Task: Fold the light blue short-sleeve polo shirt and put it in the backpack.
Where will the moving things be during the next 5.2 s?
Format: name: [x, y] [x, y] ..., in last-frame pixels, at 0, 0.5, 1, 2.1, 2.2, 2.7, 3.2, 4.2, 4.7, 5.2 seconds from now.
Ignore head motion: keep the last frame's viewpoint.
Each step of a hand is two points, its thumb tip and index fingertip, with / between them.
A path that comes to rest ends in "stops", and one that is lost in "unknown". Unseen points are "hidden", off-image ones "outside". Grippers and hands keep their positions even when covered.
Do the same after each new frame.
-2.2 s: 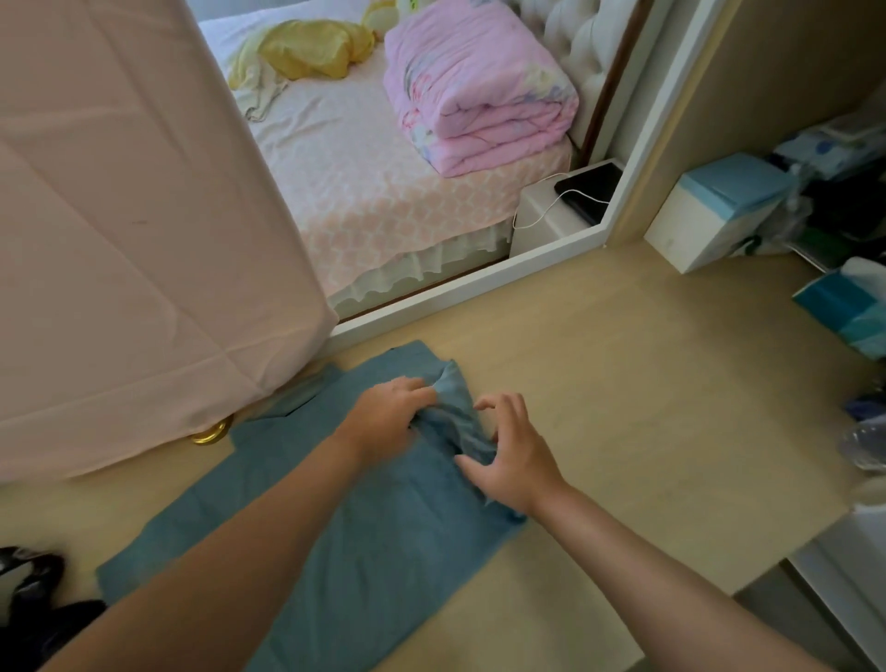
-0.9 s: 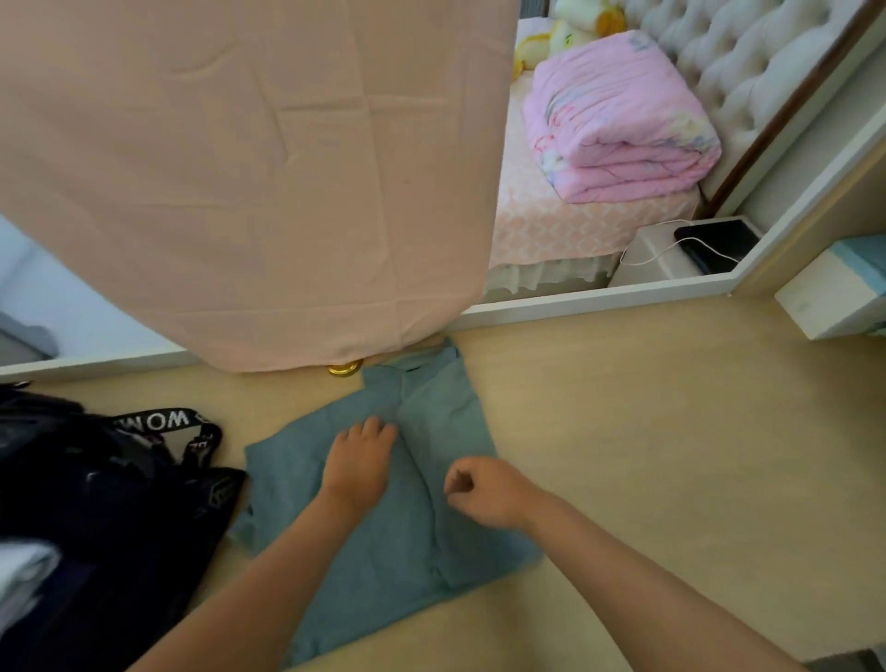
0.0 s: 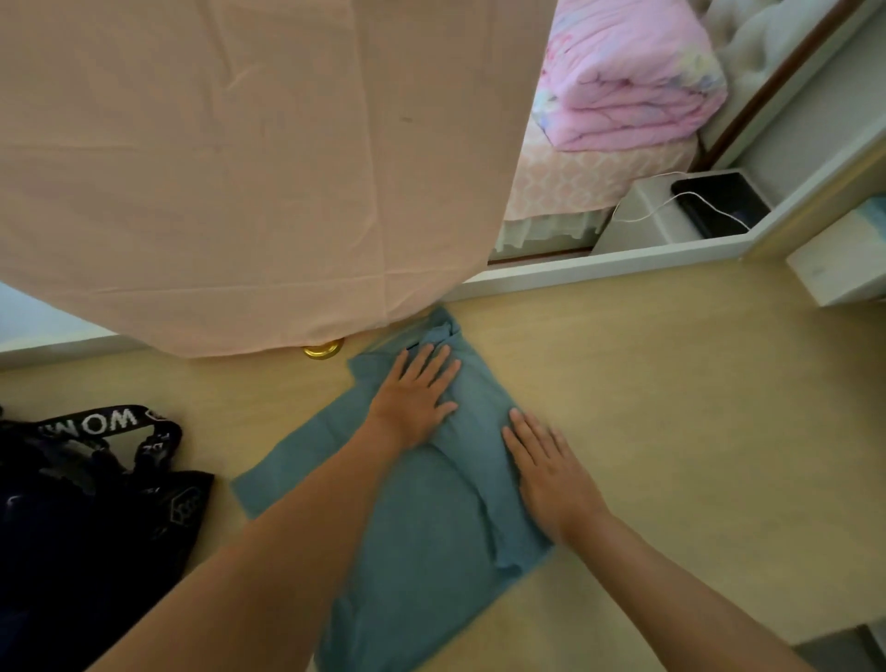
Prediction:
light blue polo shirt: [422, 499] [413, 528] [406, 580] [384, 530] [382, 534] [377, 534] [380, 568] [390, 580] [387, 567] [390, 577]
left hand: [454, 402]/[454, 361] [366, 514]/[358, 476] [362, 630]/[346, 632] outside/[343, 668] [325, 664]/[324, 663] outside/[422, 659] outside outside [321, 647]/[316, 652] outside
right hand: [525, 476]/[512, 435] [482, 501]/[456, 465] [437, 551]/[399, 487] [465, 651]/[414, 579] [465, 635]/[421, 579] [484, 590]/[451, 581] [507, 614]/[471, 602] outside [451, 633]/[449, 628] outside

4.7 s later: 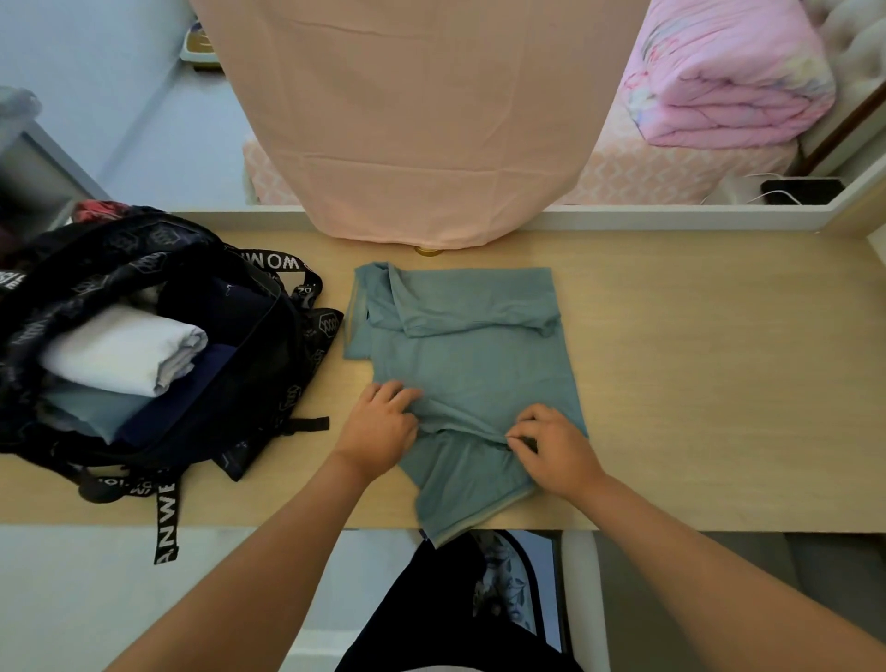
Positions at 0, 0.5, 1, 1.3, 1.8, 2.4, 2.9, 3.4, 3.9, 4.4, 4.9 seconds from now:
light blue polo shirt: [468, 385] [470, 388] [467, 360] [468, 353] [463, 353] [466, 380] [461, 370] [458, 370] [465, 363] [448, 357] [462, 360]
left hand: [413, 426]/[407, 433] [444, 558]/[454, 499] [438, 394]/[431, 393] [458, 451]/[468, 425] [382, 456]/[433, 424] [399, 368]/[409, 379] [400, 320]/[413, 306] [439, 321]/[426, 331] [453, 352]/[450, 328] [423, 350]/[410, 319] [470, 415]/[454, 379]
right hand: [510, 441]/[507, 442] [510, 506]/[503, 493] [496, 447]/[505, 412] [513, 402]/[519, 392] [548, 436]/[520, 420] [539, 371]/[553, 382] [536, 330]/[528, 309] [485, 312]/[496, 331] [478, 312]/[475, 303] [490, 342]/[476, 313] [500, 406]/[509, 381]

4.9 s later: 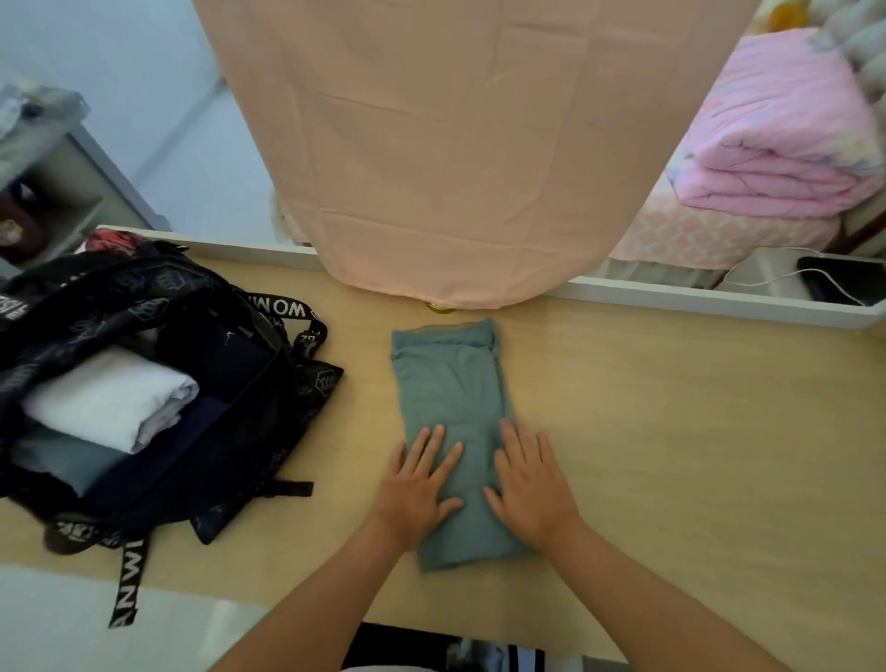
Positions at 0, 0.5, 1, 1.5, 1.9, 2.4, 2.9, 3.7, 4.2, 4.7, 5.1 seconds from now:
light blue polo shirt: [460, 436] [455, 450] [454, 445] [458, 428] [461, 410] [450, 399] [443, 431] [436, 419] [460, 454] [272, 423] [142, 345]
left hand: [460, 502]/[449, 455] [427, 541]/[440, 488] [422, 531]/[446, 499] [408, 446]/[413, 438] [465, 492]/[462, 421] [453, 479]/[442, 414] [402, 427]/[398, 420] [435, 403]/[392, 381] [435, 446]/[444, 434] [208, 397]/[220, 334] [148, 424]/[158, 377]
right hand: [494, 496]/[507, 466] [501, 569]/[475, 502] [503, 495]/[486, 492] [500, 452]/[499, 456] [504, 404]/[510, 423] [491, 465]/[468, 411] [481, 422]/[470, 403] [456, 420]/[456, 389] [458, 473]/[456, 390] [297, 410]/[303, 380] [175, 325]/[171, 292]

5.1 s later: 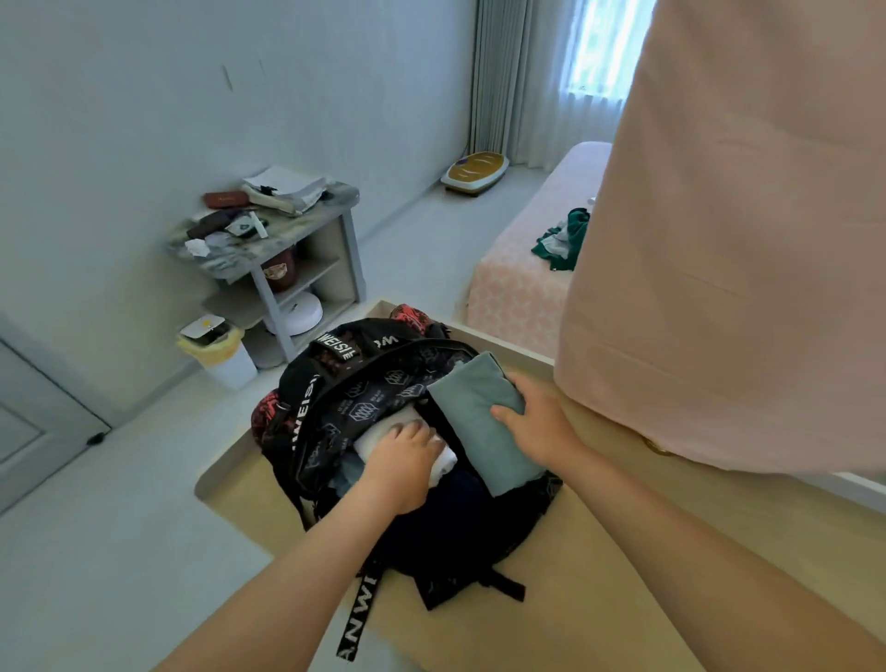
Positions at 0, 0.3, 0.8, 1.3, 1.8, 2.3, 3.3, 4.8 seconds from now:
light blue polo shirt: [482, 423] [470, 426] [483, 426] [460, 424] [457, 427] [447, 420] [484, 424] [484, 424]
black and red backpack: [408, 450] [408, 450] [414, 454] [417, 451] [416, 452] [416, 452] [416, 452] [417, 471]
left hand: [429, 479]/[440, 440] [419, 425]/[425, 424] [415, 410]/[414, 391] [416, 351]/[415, 364] [423, 401]/[433, 392] [423, 490]/[418, 457] [475, 430]/[473, 436] [465, 506]/[451, 428]
right hand: [493, 409]/[494, 382] [479, 414]/[475, 389] [498, 417]/[495, 392] [471, 410]/[465, 378] [446, 408]/[445, 373] [441, 455]/[449, 406] [519, 442]/[514, 444] [517, 462]/[498, 432]

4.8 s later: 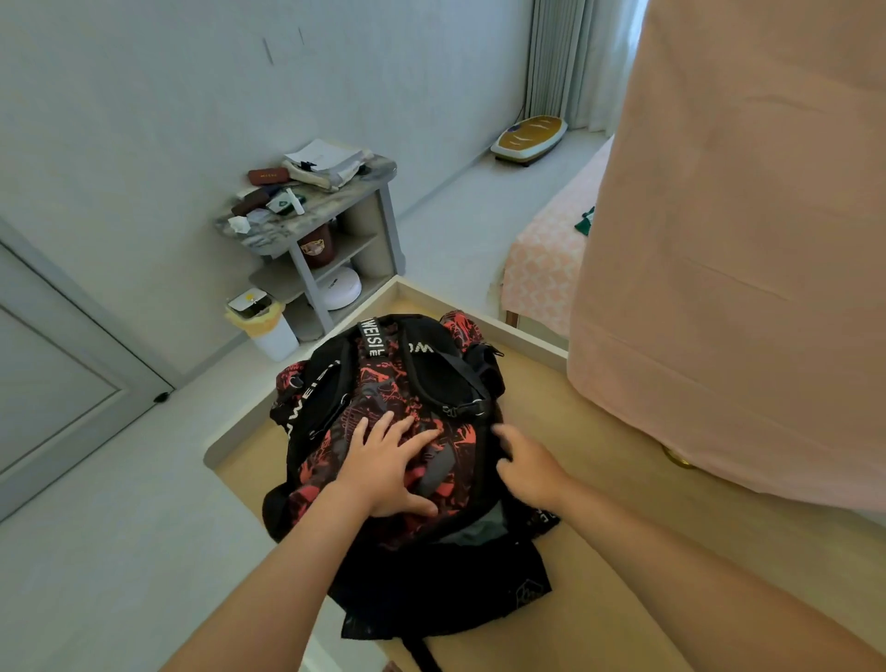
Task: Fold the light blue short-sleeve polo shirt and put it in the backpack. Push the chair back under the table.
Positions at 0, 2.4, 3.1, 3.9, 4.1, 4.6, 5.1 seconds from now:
black and red backpack: [401, 464] [400, 466] [412, 470] [422, 466] [423, 466] [421, 464] [412, 453]
left hand: [438, 507]/[435, 424] [429, 600]/[433, 632] [296, 589]/[282, 620] [272, 510]/[275, 522] [290, 490]/[291, 495] [381, 561]/[380, 490] [427, 572]/[424, 507]
right hand: [504, 465]/[490, 431] [513, 561]/[506, 541] [414, 590]/[419, 570] [337, 596]/[344, 586] [337, 608]/[345, 591] [399, 550]/[436, 497] [466, 623]/[488, 564]

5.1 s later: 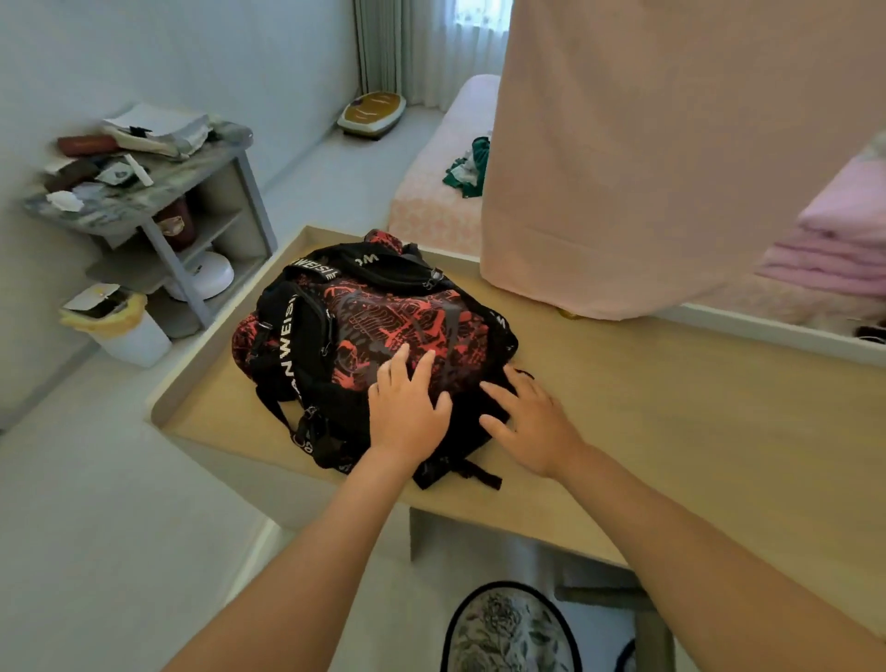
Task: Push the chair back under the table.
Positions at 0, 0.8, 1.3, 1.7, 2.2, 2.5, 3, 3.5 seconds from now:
black and red backpack: [381, 353] [437, 360] stops
beige chair with curved armrests: [664, 623] [664, 623] outside outside outside outside outside outside
left hand: [445, 391]/[428, 350] outside outside outside outside outside outside outside
right hand: [483, 415]/[484, 380] outside outside outside outside outside outside outside

